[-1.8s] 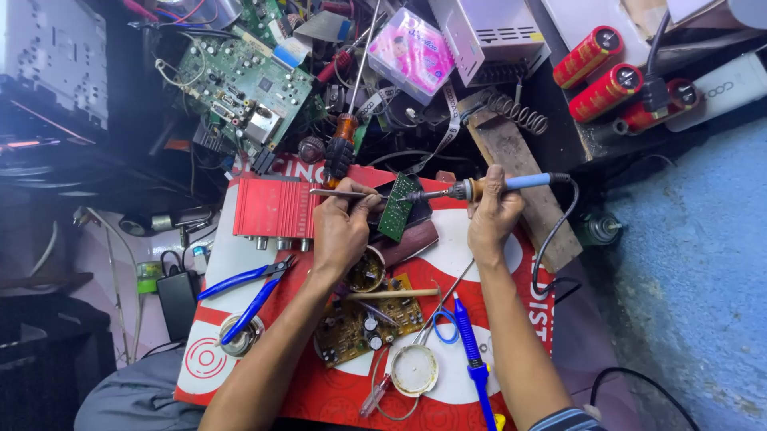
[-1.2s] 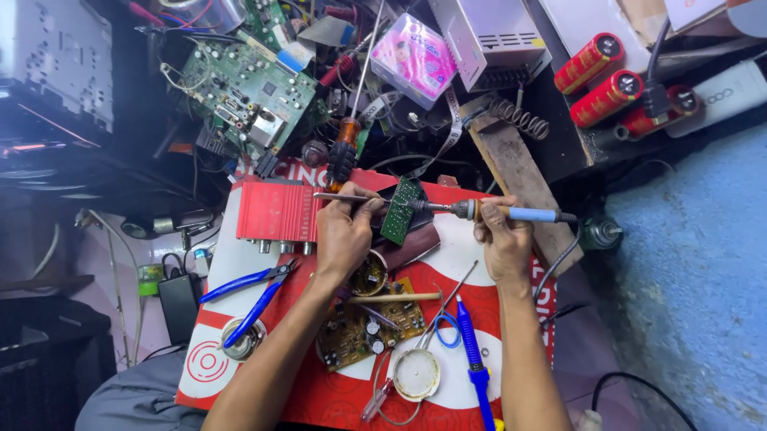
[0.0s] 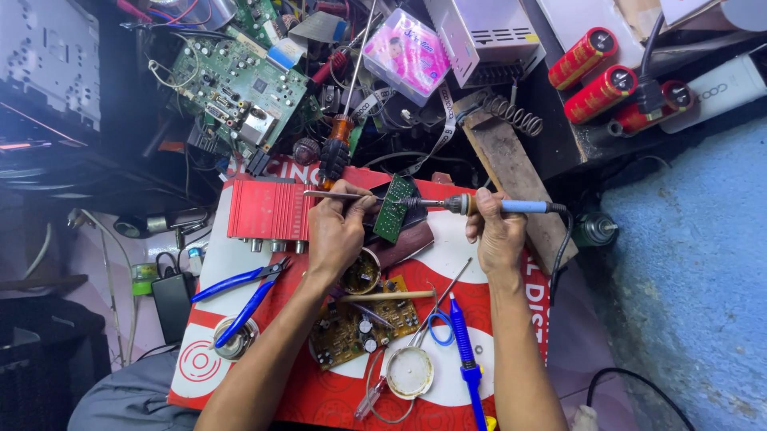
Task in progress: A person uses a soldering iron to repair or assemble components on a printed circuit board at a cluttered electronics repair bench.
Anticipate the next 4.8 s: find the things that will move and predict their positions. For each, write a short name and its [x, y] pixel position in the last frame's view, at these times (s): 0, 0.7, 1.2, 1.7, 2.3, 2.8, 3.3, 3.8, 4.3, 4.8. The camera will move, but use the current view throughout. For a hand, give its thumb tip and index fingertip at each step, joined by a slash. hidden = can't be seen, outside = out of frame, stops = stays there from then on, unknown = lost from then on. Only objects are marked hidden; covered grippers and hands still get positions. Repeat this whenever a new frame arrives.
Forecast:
blue-handled soldering iron: [475, 205] [476, 203] [475, 200] [475, 198] [476, 198] [474, 198] [473, 199] [472, 200] [472, 219] [467, 248]
right hand: [482, 188]/[478, 207] [486, 186]/[477, 206] [481, 182]/[476, 201] [482, 185]/[471, 192] [483, 183]/[471, 196] [483, 182]/[472, 197] [482, 183]/[471, 196] [476, 190]/[467, 190] [468, 215]/[472, 206] [460, 248]/[471, 238]

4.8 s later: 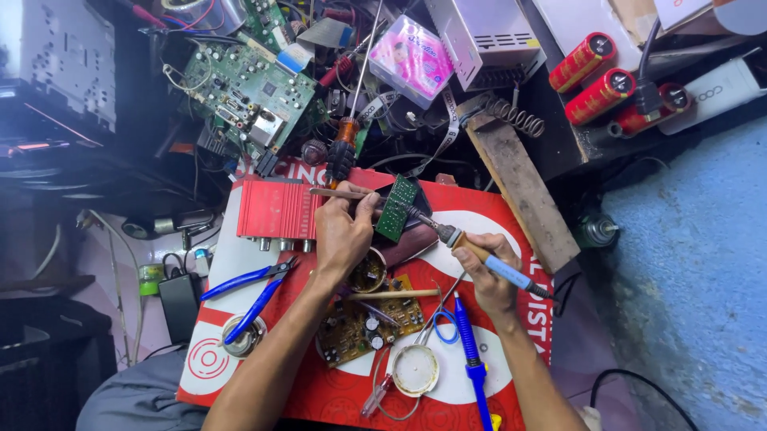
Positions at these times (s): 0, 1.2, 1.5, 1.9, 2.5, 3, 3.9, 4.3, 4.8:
blue-handled soldering iron: [470, 248] [466, 255] [452, 271] [453, 273] [456, 271] [458, 271] [458, 270] [460, 265] [470, 256]
metal tweezers: [342, 194] [343, 193] [343, 194] [345, 195] [348, 197] [350, 196] [354, 195] [361, 200] [353, 197]
right hand: [463, 247]/[473, 238] [456, 255]/[465, 246] [433, 270]/[443, 262] [437, 270]/[444, 262] [442, 266]/[452, 259] [443, 263]/[451, 258] [443, 261]/[451, 258] [447, 256]/[455, 254] [450, 269]/[465, 241]

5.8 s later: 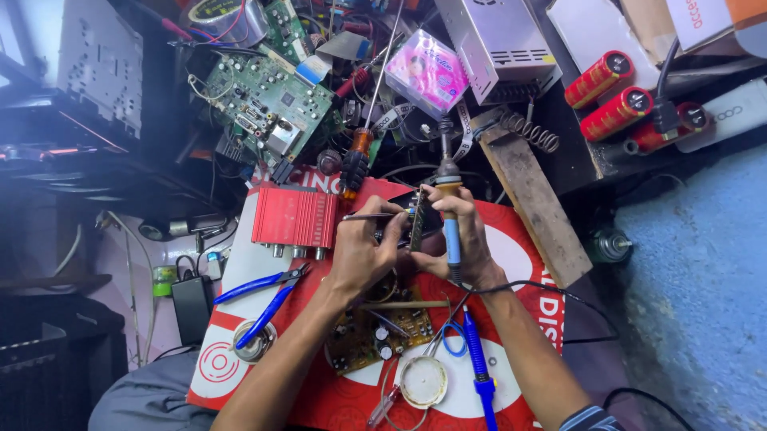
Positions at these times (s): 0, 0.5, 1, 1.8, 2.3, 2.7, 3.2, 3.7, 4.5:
blue-handled soldering iron: [448, 193] [463, 196] [465, 195] [469, 194] [466, 194] [464, 193] [465, 193] [464, 194] [436, 202]
metal tweezers: [373, 217] [383, 236] [395, 238] [397, 250] [398, 246] [373, 217] [365, 214] [359, 204] [355, 196]
left hand: [407, 216]/[407, 213] [414, 229]/[416, 224] [416, 231]/[422, 221] [421, 243]/[426, 224] [417, 238]/[427, 223] [404, 218]/[410, 218] [397, 216]/[403, 216] [398, 209]/[403, 213] [388, 203]/[390, 208]
right hand: [400, 253]/[435, 209] [405, 263]/[451, 213] [415, 269]/[459, 204] [419, 266]/[462, 200] [411, 264]/[458, 207] [406, 263]/[454, 206] [408, 260]/[456, 206] [406, 258]/[455, 209] [395, 250]/[424, 209]

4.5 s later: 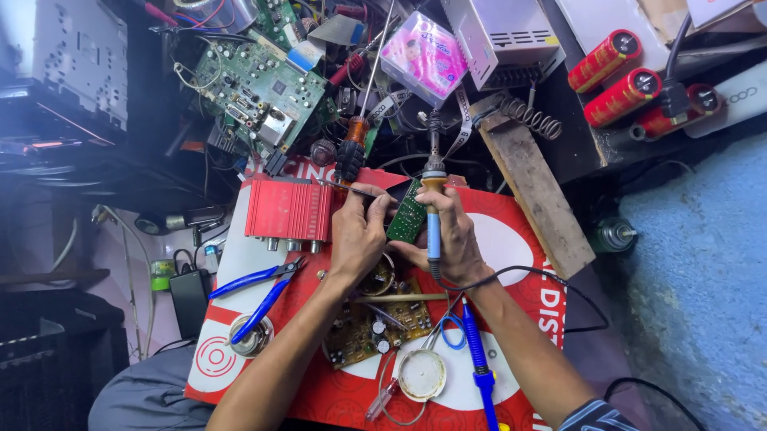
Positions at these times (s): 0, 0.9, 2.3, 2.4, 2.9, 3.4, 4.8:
blue-handled soldering iron: [434, 194] [492, 198] [480, 217] [478, 221] [503, 212] [474, 212] [439, 190]
metal tweezers: [350, 189] [348, 185] [348, 184] [348, 183] [350, 189] [358, 189] [368, 200]
left hand: [384, 196]/[386, 201] [382, 195]/[381, 195] [381, 197]/[381, 196] [381, 197]/[382, 196] [379, 197]/[381, 195] [385, 198]/[385, 197] [395, 208]/[398, 207]
right hand: [393, 244]/[421, 202] [512, 195]/[497, 194] [490, 204]/[483, 206] [485, 213]/[478, 216] [523, 207]/[506, 208] [479, 218]/[473, 210] [402, 249]/[430, 210]

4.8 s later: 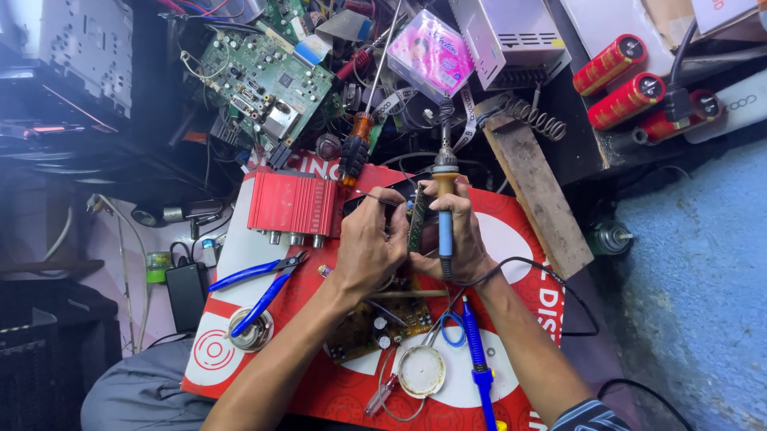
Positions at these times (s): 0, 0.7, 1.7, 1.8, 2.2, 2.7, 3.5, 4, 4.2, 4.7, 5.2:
blue-handled soldering iron: [445, 189] [450, 193] [469, 201] [469, 203] [469, 202] [472, 205] [471, 208] [481, 207] [481, 208] [486, 202] [491, 200]
small green circuit board: [418, 219] [416, 230] [426, 231] [426, 233] [428, 238] [426, 235] [426, 236] [436, 238] [438, 240] [449, 252] [453, 251]
metal tweezers: [374, 196] [371, 188] [370, 223] [372, 221] [377, 219] [388, 240] [386, 249] [391, 249] [397, 242] [405, 236] [406, 235]
left hand: [400, 206]/[403, 205] [399, 208]/[401, 203] [412, 225]/[411, 219] [411, 224]/[412, 219] [414, 223]/[417, 216] [419, 229]/[422, 221] [414, 225]/[419, 218] [420, 224]/[424, 213] [421, 222]/[426, 216] [417, 226]/[432, 215] [419, 230]/[437, 212]
right hand: [405, 247]/[436, 208] [403, 255]/[443, 217] [415, 266]/[453, 224] [404, 275]/[457, 226] [413, 282]/[459, 228] [407, 282]/[454, 231] [407, 280]/[456, 232] [416, 281]/[464, 235] [421, 283]/[468, 236] [454, 285]/[484, 229] [450, 286]/[487, 231]

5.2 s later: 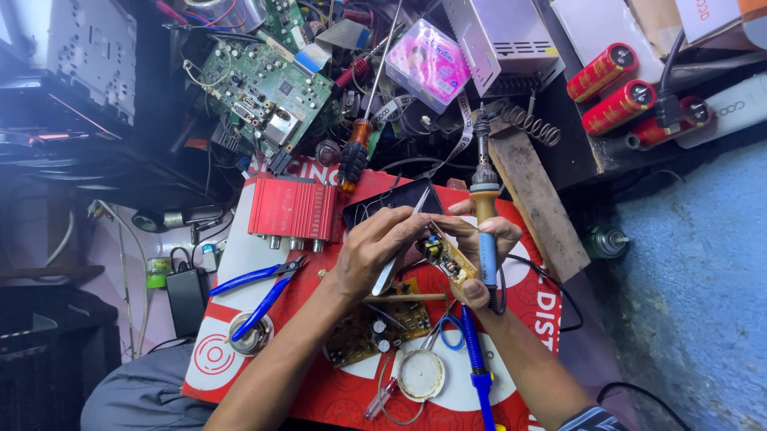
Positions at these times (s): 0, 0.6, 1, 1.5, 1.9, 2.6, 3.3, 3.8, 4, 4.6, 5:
blue-handled soldering iron: [485, 206] [488, 206] [482, 211] [481, 207] [486, 216] [481, 228] [478, 218] [468, 208] [472, 208] [462, 205] [453, 200]
small green circuit board: [448, 256] [453, 257] [448, 262] [430, 239] [431, 234] [430, 232] [433, 237] [434, 243] [435, 242] [432, 242] [425, 237]
metal tweezers: [401, 241] [407, 245] [406, 244] [373, 234] [374, 246] [393, 246] [406, 264] [405, 251] [402, 248] [405, 246] [400, 222]
left hand: [414, 235]/[431, 218] [427, 246]/[436, 223] [422, 250]/[433, 223] [402, 216]/[408, 204] [408, 230]/[414, 222] [416, 239]/[423, 225] [427, 258]/[438, 235] [432, 245]/[436, 233] [429, 243]/[434, 233] [423, 237]/[432, 235] [416, 221]/[424, 223]
right hand: [446, 291]/[482, 236] [456, 283]/[489, 243] [425, 291]/[478, 238] [406, 283]/[467, 232] [399, 272]/[466, 230] [407, 267]/[463, 229] [398, 275]/[463, 233] [415, 278]/[455, 233] [409, 271]/[458, 227] [419, 275]/[453, 231] [403, 256]/[440, 219]

